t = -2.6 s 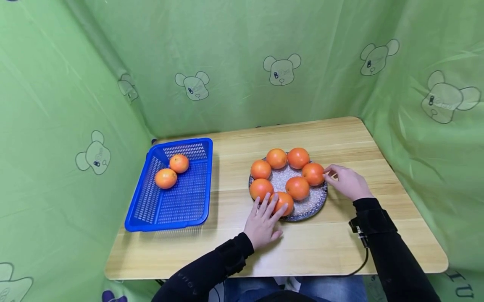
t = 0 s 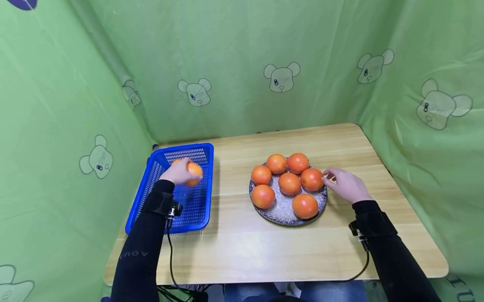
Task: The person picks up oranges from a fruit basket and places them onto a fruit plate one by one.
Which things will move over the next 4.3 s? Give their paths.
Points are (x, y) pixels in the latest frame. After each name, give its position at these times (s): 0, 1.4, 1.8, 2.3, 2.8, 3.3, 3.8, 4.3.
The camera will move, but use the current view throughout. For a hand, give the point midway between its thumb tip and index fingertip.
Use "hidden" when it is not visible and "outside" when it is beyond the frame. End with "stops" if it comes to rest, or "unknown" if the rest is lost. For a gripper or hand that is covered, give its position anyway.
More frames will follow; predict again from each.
yellowish orange: (192, 174) (286, 193) (296, 194) (303, 189) (278, 208) (283, 205) stops
left hand: (199, 170) (282, 178) (247, 168) (242, 174) stops
right hand: (324, 177) (279, 192) (290, 193) (295, 191) (273, 209) (277, 206) (276, 202) unknown

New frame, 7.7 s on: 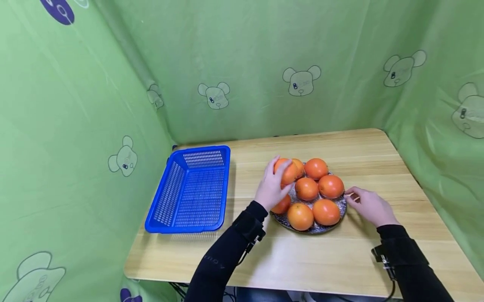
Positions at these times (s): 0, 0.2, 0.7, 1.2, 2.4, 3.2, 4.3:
orange with pale stem spot: (285, 171) (291, 181) (292, 185) stops
blue plastic basket: (191, 190) (191, 190) (191, 190) (191, 190) (192, 189) (184, 176) hidden
left hand: (293, 172) (298, 181) (299, 185) (297, 182) (241, 190) (216, 187) unknown

